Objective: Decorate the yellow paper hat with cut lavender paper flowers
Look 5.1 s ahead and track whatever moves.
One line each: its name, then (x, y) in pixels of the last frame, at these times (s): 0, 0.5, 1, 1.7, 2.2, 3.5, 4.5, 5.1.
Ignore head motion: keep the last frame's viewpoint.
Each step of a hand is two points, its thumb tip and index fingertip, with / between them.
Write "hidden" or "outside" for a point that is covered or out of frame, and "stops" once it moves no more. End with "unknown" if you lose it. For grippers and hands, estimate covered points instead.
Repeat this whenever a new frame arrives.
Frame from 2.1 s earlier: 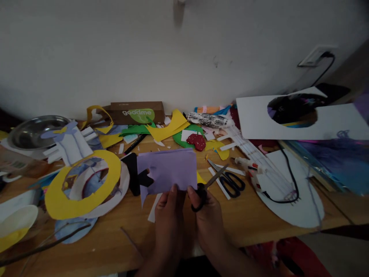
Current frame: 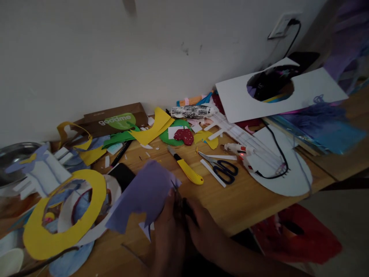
lavender paper sheet: (144, 195) (145, 190) (148, 186) (153, 181) (170, 170) (190, 204) (150, 178) (160, 178)
black-handled scissors: (182, 203) (186, 204) (188, 204) (191, 205) (192, 204) hidden (191, 209) (199, 223)
right hand: (185, 215)/(177, 203) (189, 215)/(182, 201) (192, 216)/(185, 204) (196, 217)/(188, 209) (199, 215)/(191, 212) (199, 215)/(187, 213) (197, 223)/(191, 215) (201, 232)/(194, 226)

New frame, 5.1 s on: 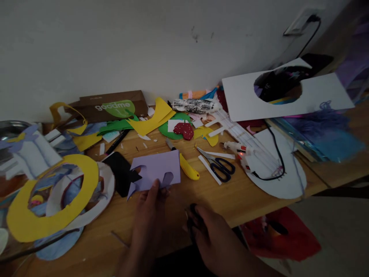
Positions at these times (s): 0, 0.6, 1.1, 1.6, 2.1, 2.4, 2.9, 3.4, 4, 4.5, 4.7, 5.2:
lavender paper sheet: (156, 170) (162, 173) (167, 171) (176, 169) (186, 177) (187, 182) (191, 175) (170, 174) (172, 181) (183, 184) (175, 179) (179, 173)
black-handled scissors: (191, 218) (181, 204) (183, 205) (185, 207) (193, 214) (196, 215) (196, 205) (210, 221) (184, 210) (185, 208) (188, 218) (194, 215)
left hand: (159, 180)/(158, 183) (168, 186)/(172, 189) (169, 189)/(170, 202) (169, 188)/(169, 192) (166, 191)/(169, 198) (162, 191)/(164, 203) (164, 189)/(169, 198) (152, 177)/(154, 185) (141, 182)/(146, 194) (152, 186)/(158, 192) (148, 186)/(156, 197) (157, 186)/(163, 192)
right hand: (192, 227)/(186, 220) (186, 218)/(179, 206) (189, 217)/(178, 205) (189, 216)/(178, 200) (193, 214)/(180, 204) (196, 212)/(184, 210) (193, 203)/(185, 205) (220, 241)/(211, 234) (184, 219)/(191, 225) (187, 218)/(183, 220) (188, 226)/(185, 229) (194, 227)/(192, 229)

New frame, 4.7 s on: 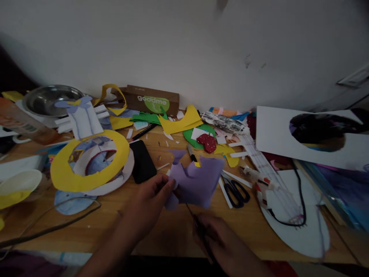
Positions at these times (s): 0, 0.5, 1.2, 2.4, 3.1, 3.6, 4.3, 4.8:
lavender paper sheet: (196, 182) (199, 178) (206, 188) (212, 195) (202, 191) (201, 195) (203, 180) (203, 180)
black-handled scissors: (198, 225) (204, 224) (201, 222) (203, 211) (207, 216) (205, 214) (182, 236) (196, 205)
lavender paper flower cutout: hidden hidden hidden hidden hidden hidden (172, 212) (180, 213)
left hand: (176, 179)/(177, 191) (181, 182)/(182, 190) (184, 190)/(187, 199) (198, 196)/(195, 197) (195, 195)/(191, 205) (189, 198)/(193, 197) (181, 217)/(172, 235) (176, 205)/(174, 210)
right hand: (197, 233)/(192, 235) (203, 236)/(199, 237) (197, 231)/(197, 234) (207, 223)/(199, 204) (210, 223)/(199, 205) (210, 222)/(200, 219) (193, 237)/(177, 221) (188, 205)/(190, 212)

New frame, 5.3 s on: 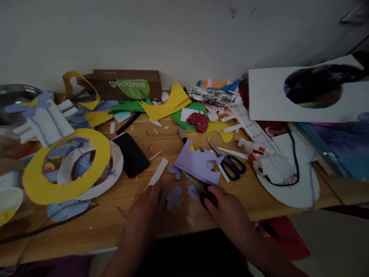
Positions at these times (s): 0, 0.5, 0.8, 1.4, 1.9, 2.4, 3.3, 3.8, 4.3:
lavender paper sheet: (197, 163) (197, 162) (201, 160) (178, 186) (177, 173) (174, 185) (176, 194) (162, 169) (170, 189)
black-handled scissors: (203, 192) (212, 174) (230, 174) (205, 166) (207, 159) (236, 163) (186, 171) (193, 153) (191, 157)
left hand: (165, 193)/(164, 185) (182, 160)/(178, 147) (186, 151)/(187, 147) (167, 155)/(163, 153) (175, 169)/(175, 159) (164, 180)/(172, 184) (172, 182)/(176, 182) (148, 169)/(159, 162) (155, 170)/(158, 169)
right hand: (207, 198)/(204, 195) (214, 182)/(215, 170) (222, 173)/(228, 163) (196, 178)/(195, 173) (191, 171)/(190, 167) (218, 173)/(212, 165) (189, 181)/(186, 183) (177, 162)/(178, 161) (181, 167)/(181, 161)

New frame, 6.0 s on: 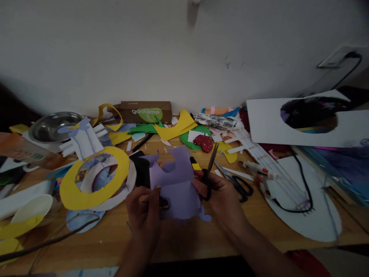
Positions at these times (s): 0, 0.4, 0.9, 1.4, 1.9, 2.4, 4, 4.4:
lavender paper sheet: (176, 185) (177, 185) (177, 182) (174, 182) (177, 176) (182, 181) (173, 173) hidden
black-handled scissors: (208, 176) (203, 179) (200, 187) (198, 178) (204, 174) (211, 185) (192, 202) (193, 204)
left hand: (159, 189)/(150, 192) (172, 191)/(172, 183) (176, 192)/(175, 180) (169, 190)/(173, 186) (171, 189)/(156, 168) (178, 191)/(171, 176) (183, 187)/(176, 186) unknown
right hand: (192, 180)/(191, 175) (191, 184)/(194, 181) (192, 194)/(188, 184) (206, 182)/(197, 179) (186, 182)/(188, 184) (190, 189)/(192, 183) (194, 215)/(188, 206) (196, 215)/(188, 203)

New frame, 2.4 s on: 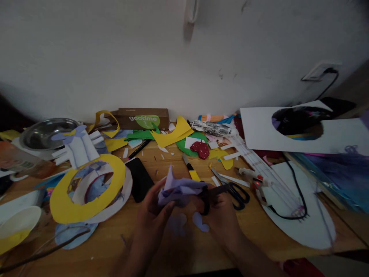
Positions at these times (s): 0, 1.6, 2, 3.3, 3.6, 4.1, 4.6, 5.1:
lavender paper sheet: (180, 190) (171, 182) hidden (182, 186) (185, 188) (190, 195) (191, 196) (194, 201)
black-handled scissors: (209, 194) (190, 212) (191, 213) (197, 219) (198, 220) (200, 221) (200, 221) (204, 231)
left hand: (176, 200)/(169, 185) (181, 196)/(174, 195) unknown
right hand: (187, 198)/(190, 192) (192, 225)/(186, 216) (194, 225)/(186, 213) (201, 233)/(194, 225) (202, 233)/(194, 225) (205, 233)/(195, 223) (202, 231)/(190, 212) (206, 232)/(196, 231)

